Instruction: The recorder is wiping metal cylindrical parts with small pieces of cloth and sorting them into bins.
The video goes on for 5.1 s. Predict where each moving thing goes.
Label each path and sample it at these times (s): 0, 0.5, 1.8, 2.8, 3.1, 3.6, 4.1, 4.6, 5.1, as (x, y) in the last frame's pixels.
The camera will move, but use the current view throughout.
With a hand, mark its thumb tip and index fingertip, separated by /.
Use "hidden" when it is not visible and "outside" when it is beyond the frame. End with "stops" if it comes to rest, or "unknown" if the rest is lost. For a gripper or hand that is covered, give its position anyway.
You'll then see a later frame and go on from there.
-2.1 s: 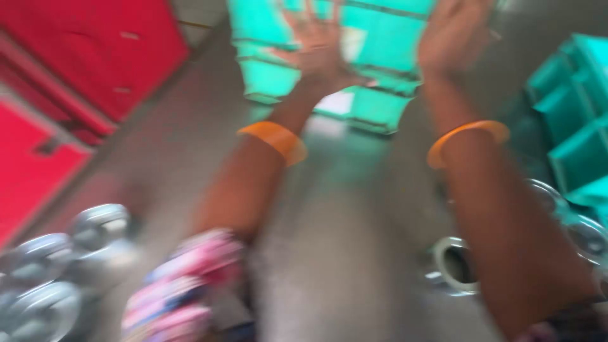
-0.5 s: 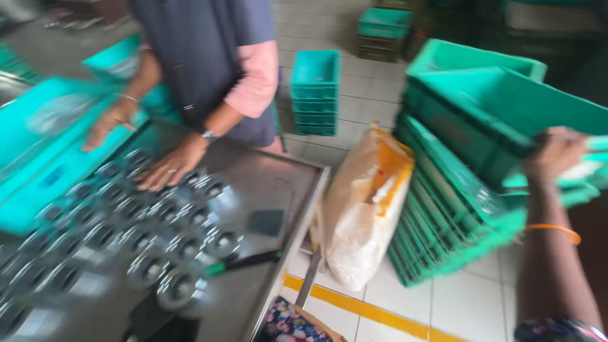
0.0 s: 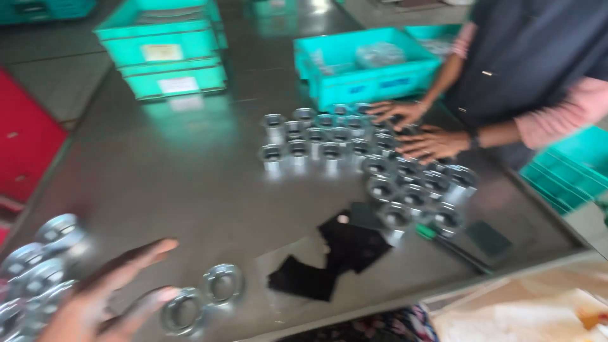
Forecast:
green crate with plastic liner: (575, 227) (366, 151) (170, 138) (163, 104) (168, 90) (175, 69) (164, 103) (141, 177) (140, 165)
left hand: (169, 298)/(164, 246) (209, 336)/(202, 258) (167, 193)/(155, 171) (166, 139)/(138, 120) unknown

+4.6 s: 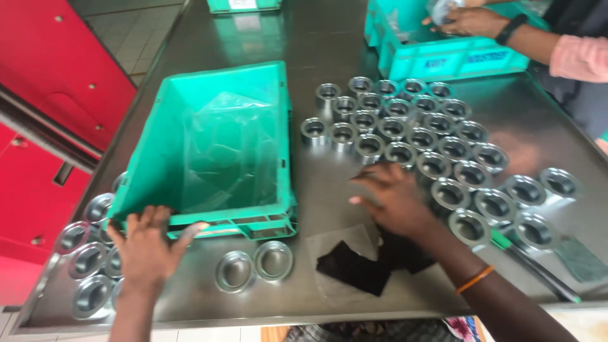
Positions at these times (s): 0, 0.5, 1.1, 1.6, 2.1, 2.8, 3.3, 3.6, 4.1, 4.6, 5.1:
steel cylindrical ring: (314, 131) (314, 131) (314, 131) (314, 131) (311, 125) (340, 139) (370, 144) (350, 167) (374, 186) (377, 185) (379, 187)
steel cylindrical ring: (342, 136) (342, 136) (342, 136) (342, 136) (342, 136) (372, 138) (400, 139) stops
steel cylindrical ring: (400, 157) (400, 157) (400, 157) (400, 157) (401, 151) (433, 147) (464, 140) (460, 136) stops
black cloth piece: (404, 252) (404, 252) (424, 269) (410, 266) (412, 271) stops
dark grey-green abrasive sheet: hidden (432, 204) (430, 234) (430, 248) stops
left hand: (200, 227)/(167, 210) (411, 201)/(395, 168) (437, 251)/(423, 206) (398, 250)/(386, 208) (348, 144)/(317, 121) (394, 164)/(371, 142) (401, 170)/(389, 142) (364, 183)/(355, 168) (377, 205)/(377, 192) (379, 203)/(377, 189) (382, 204)/(380, 188)
right hand: (355, 203)/(354, 182) (442, 207)/(457, 178) (453, 164)/(463, 145) (443, 148)/(453, 134) (395, 168)/(398, 143) (420, 162)/(435, 144) (452, 156)/(454, 139) (412, 164)/(407, 136) (379, 182)/(367, 162) (374, 191)/(362, 168) (373, 190)/(364, 165)

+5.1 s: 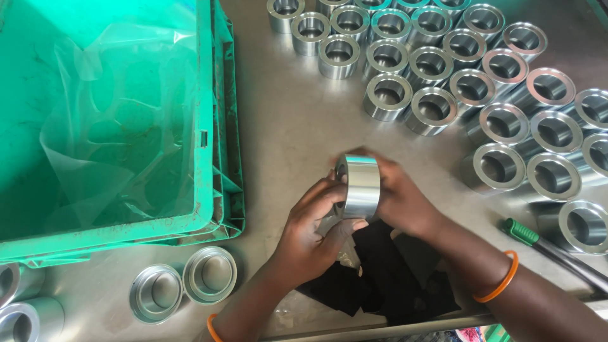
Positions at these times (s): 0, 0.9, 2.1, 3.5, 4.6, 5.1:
steel cylindrical ring: (359, 186) (317, 205) (288, 173) stops
steel cylindrical ring: (388, 96) (388, 96) (364, 185) (361, 181) (308, 201) (286, 188)
steel cylindrical ring: (431, 110) (431, 110) (431, 110) (431, 110) (431, 110) (378, 139)
left hand: (362, 224)/(360, 199) (270, 169)/(327, 157) (377, 217)/(374, 198) (371, 211)/(365, 192) (336, 197)/(314, 164) (323, 198)/(303, 170)
right hand: (351, 192)/(336, 159) (334, 228)/(325, 186) (377, 179)/(360, 160) (359, 191)/(342, 159) (383, 189)/(371, 196) (385, 155)/(374, 127)

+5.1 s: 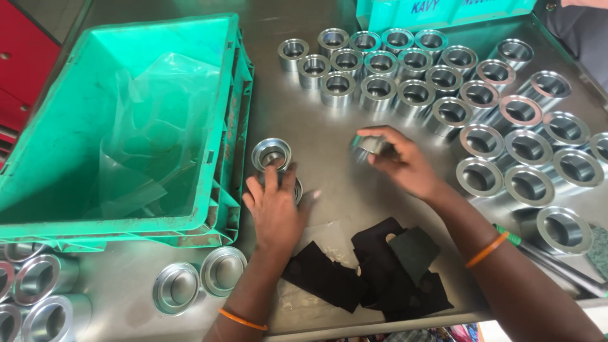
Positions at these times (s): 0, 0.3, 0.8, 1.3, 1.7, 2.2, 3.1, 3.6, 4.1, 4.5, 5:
steel cylindrical ring: (369, 147) (351, 192) (355, 188) (353, 189) (330, 181) (318, 197) (261, 145) (271, 148) stops
steel cylindrical ring: (449, 115) (449, 115) (449, 115) (449, 115) (449, 115) (449, 115) (412, 134) (348, 181) (355, 191) (360, 184) (346, 183)
left hand: (316, 196)/(298, 171) (355, 214)/(357, 201) (360, 217)/(356, 197) (356, 218)/(351, 193) (311, 185)/(328, 179) (275, 175)/(324, 167) (288, 173)/(269, 131) (313, 167)/(316, 171) (364, 215)/(359, 195) (368, 214)/(361, 193) (354, 207)/(351, 181)
right hand: (374, 161)/(363, 135) (354, 185)/(337, 167) (346, 194)/(332, 170) (345, 191)/(334, 162) (343, 183)/(332, 161) (336, 216)/(326, 190) (395, 154)/(391, 143) (360, 178)/(340, 156) (356, 181)/(341, 155) (355, 185)/(343, 159) (347, 191)/(331, 165)

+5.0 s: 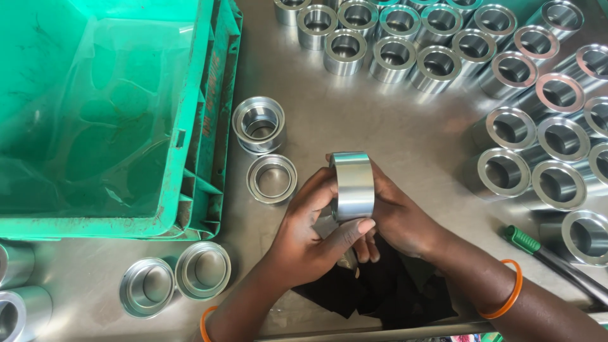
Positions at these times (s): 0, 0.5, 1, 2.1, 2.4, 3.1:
steel cylindrical ring: (352, 186) (345, 186) (340, 186) (359, 257) (373, 264) (366, 264)
dark rod tool with green cap: (561, 265) (561, 265) (561, 265) (533, 259) (468, 260) (494, 257)
left hand: (365, 223)/(363, 189) (357, 220)/(360, 189) (355, 215)/(356, 197) (389, 271)/(379, 244) (392, 287)/(386, 251) (383, 283)/(378, 261)
right hand: (351, 195)/(332, 159) (347, 201)/(338, 156) (348, 201)/(339, 157) (494, 254)/(511, 240) (442, 262)/(443, 245) (465, 258)/(484, 233)

